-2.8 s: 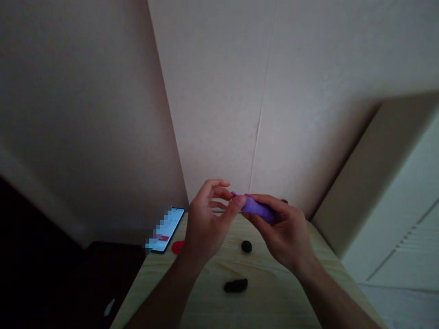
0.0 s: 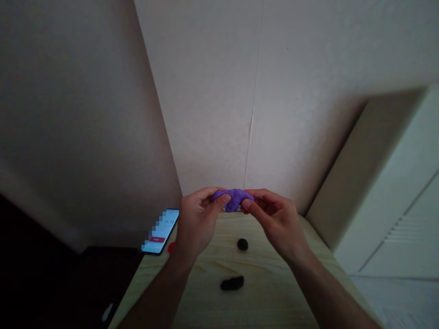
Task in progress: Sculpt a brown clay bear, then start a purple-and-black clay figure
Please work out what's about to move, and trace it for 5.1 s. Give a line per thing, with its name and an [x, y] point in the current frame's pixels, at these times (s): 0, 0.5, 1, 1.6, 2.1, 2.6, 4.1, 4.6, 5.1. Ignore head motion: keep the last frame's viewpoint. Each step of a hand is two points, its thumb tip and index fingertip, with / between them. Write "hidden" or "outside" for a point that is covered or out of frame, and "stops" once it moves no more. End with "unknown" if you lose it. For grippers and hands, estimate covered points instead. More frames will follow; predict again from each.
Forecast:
large purple clay lump: [234, 199] [241, 193] [251, 196] [250, 198] [266, 206] [263, 213] hidden hidden hidden
left hand: [231, 195]/[231, 194] [240, 194]/[233, 189] [255, 204]/[245, 194] [251, 212]/[253, 203] [259, 220]/[269, 212] [260, 234]/[267, 196] [227, 235]/[236, 243] [209, 232]/[216, 230] [218, 225]/[237, 231]
right hand: [240, 201]/[240, 195] [241, 205]/[250, 193] [255, 199]/[262, 191] [256, 200]/[251, 184] [241, 217]/[245, 204] [245, 209]/[248, 236] [226, 252]/[221, 235] unknown

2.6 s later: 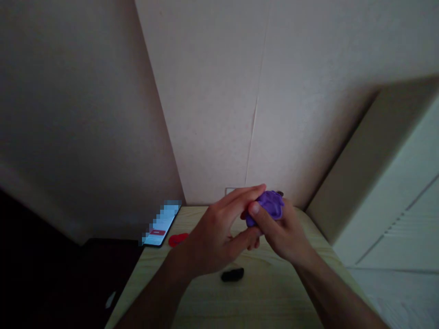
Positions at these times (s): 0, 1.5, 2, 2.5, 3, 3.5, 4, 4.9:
large purple clay lump: [266, 207] hidden hidden hidden [228, 202] [229, 188] [241, 200] [255, 200]
left hand: [263, 228]/[271, 190] [228, 229]/[237, 237] [210, 226]/[217, 224] [219, 219]/[237, 224] [226, 178]/[242, 183] [250, 168]/[257, 181] [251, 171]/[258, 201] [240, 176]/[278, 197]
right hand: [248, 202]/[250, 229] [226, 245]/[222, 228] unknown

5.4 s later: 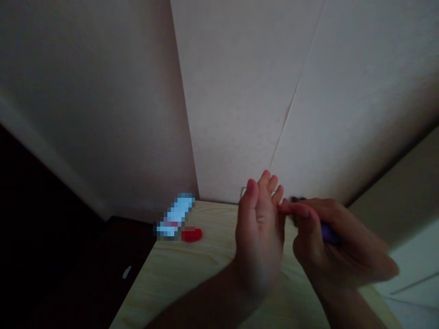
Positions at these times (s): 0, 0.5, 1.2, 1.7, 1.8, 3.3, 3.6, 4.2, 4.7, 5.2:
large purple clay lump: [328, 233] [318, 232] [305, 230] [313, 216] [310, 212] [285, 202] [290, 209] [288, 208] [285, 208] [285, 218]
left hand: [253, 174]/[281, 170] [279, 191]/[309, 203] [294, 191]/[315, 204] [342, 227]/[321, 195] [339, 223]/[321, 192] [285, 180]/[280, 206] [309, 196]/[293, 209] [306, 204]/[301, 207] [296, 212]/[302, 208] [298, 200]/[294, 222]

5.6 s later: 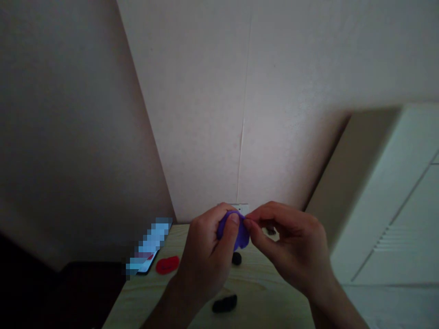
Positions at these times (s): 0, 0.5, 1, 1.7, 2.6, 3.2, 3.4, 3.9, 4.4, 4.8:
large purple clay lump: [234, 229] [229, 225] [229, 224] [225, 221] [218, 217] [222, 213] [223, 229] [214, 247] [224, 217] [227, 221]
small purple clay piece: hidden hidden hidden hidden [270, 197] [250, 204] [246, 210] [234, 217] hidden hidden
left hand: [242, 211]/[243, 231] [234, 204]/[238, 223] [247, 218]/[248, 220] [240, 212]/[240, 218] [232, 208]/[232, 212] [227, 209]/[228, 203] [228, 231]/[229, 232] [221, 245]/[223, 239] [232, 214]/[231, 207] [238, 217]/[237, 206]
right hand: [245, 225]/[243, 228] [240, 225]/[243, 215] [239, 229]/[243, 219] [239, 228]/[235, 211] [259, 197]/[260, 194] [243, 205]/[244, 202] [234, 212]/[240, 213] [225, 221]/[223, 215] [235, 220]/[236, 222] [230, 218]/[232, 211]

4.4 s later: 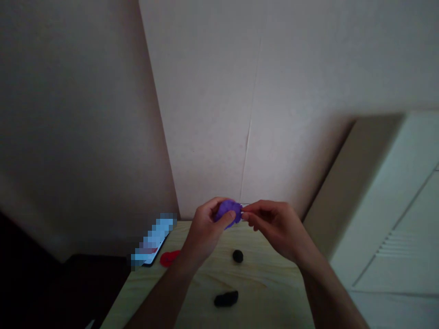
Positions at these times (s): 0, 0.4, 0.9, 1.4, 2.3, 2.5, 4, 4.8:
large purple clay lump: [229, 213] [232, 217] [230, 218] [227, 217] [226, 215] [224, 214] [223, 216] [221, 245]
left hand: [237, 211]/[236, 205] [243, 213]/[241, 203] [237, 216]/[236, 203] [235, 214]/[236, 207] [233, 212]/[234, 203] [231, 207]/[231, 200] [231, 209]/[232, 205] [220, 243]/[223, 242]
right hand: [239, 216]/[240, 219] [235, 213]/[236, 208] [236, 212]/[237, 213] [237, 209]/[237, 213] [235, 213]/[236, 211] [237, 211]/[236, 209] [242, 212]/[238, 212] [249, 200]/[242, 201]

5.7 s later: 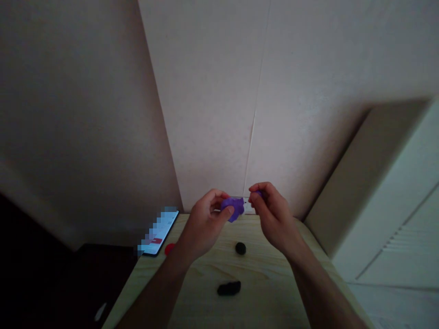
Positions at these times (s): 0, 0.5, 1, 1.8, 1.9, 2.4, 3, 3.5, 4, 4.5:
large purple clay lump: [233, 208] [233, 204] [233, 210] [230, 209] [231, 210] [233, 212] [230, 212] [223, 222] hidden hidden
small purple clay piece: [258, 194] [245, 197] [246, 206] hidden hidden hidden [255, 207] [251, 204] [247, 201] hidden
left hand: [236, 205]/[232, 201] [238, 204]/[233, 199] [237, 209]/[238, 204] [235, 201]/[231, 200] [236, 201]/[232, 201] [235, 204]/[233, 202] [233, 203]/[231, 202] [222, 215]/[224, 218] unknown
right hand: [254, 192]/[249, 192] [244, 197]/[237, 194] [240, 210]/[233, 205] [242, 197]/[237, 203] [241, 198]/[235, 200] [240, 203]/[240, 205] [236, 212]/[238, 212] [251, 197]/[247, 205] [239, 203]/[237, 198] [223, 217]/[213, 202]

